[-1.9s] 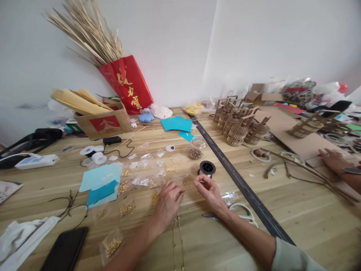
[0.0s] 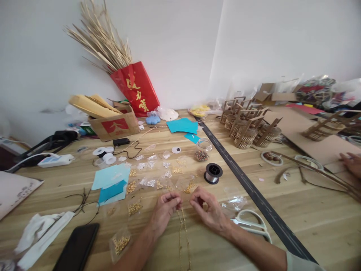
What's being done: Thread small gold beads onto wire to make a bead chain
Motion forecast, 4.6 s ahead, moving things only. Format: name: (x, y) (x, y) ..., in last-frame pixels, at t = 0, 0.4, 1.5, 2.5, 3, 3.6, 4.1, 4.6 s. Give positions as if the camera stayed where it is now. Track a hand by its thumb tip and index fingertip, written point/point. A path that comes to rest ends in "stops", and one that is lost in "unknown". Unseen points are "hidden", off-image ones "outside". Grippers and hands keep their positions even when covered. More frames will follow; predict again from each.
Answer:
left hand: (183, 200)/(181, 199) (182, 204)/(179, 203) (183, 205)/(181, 206) stops
right hand: (192, 201)/(193, 206) (189, 206)/(189, 211) stops

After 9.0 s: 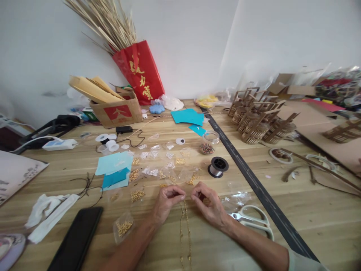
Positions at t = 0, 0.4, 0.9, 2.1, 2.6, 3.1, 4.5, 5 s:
right hand: (193, 196)/(193, 201) (192, 198)/(193, 203) (192, 198)/(192, 203) (193, 198)/(192, 202) (193, 199)/(193, 203) (193, 199)/(193, 203) (192, 203)/(191, 206) (193, 202)/(191, 204)

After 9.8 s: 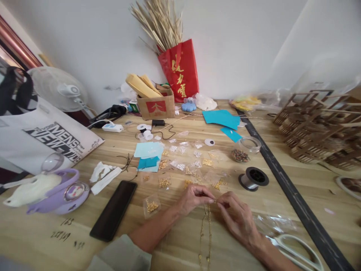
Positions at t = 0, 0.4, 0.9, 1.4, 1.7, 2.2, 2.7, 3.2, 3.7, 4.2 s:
right hand: (220, 205)/(218, 208) (219, 205)/(217, 209) (218, 206)/(216, 208) (218, 206)/(218, 207) (217, 206)/(218, 209) (217, 205)/(216, 207) (218, 207)/(218, 207) (270, 177)/(268, 176) (281, 191)/(279, 192) (284, 193)/(281, 196)

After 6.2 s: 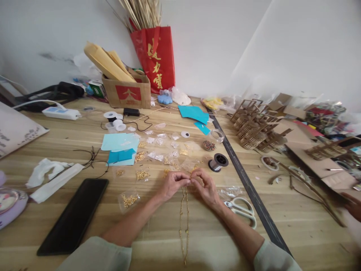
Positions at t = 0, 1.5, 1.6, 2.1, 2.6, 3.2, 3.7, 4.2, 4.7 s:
gold bead chain on thin wire: (184, 224) (186, 211) (186, 211) (185, 211) (185, 213) (187, 212) (187, 215) (187, 214) (189, 220)
right hand: (192, 179)/(192, 180) (190, 182)/(188, 184) (190, 182)/(187, 183) (190, 181)/(187, 182) (192, 180)/(189, 181) (195, 179)/(192, 181) (194, 178)/(192, 181) (202, 168)/(200, 174) (205, 166)/(203, 171)

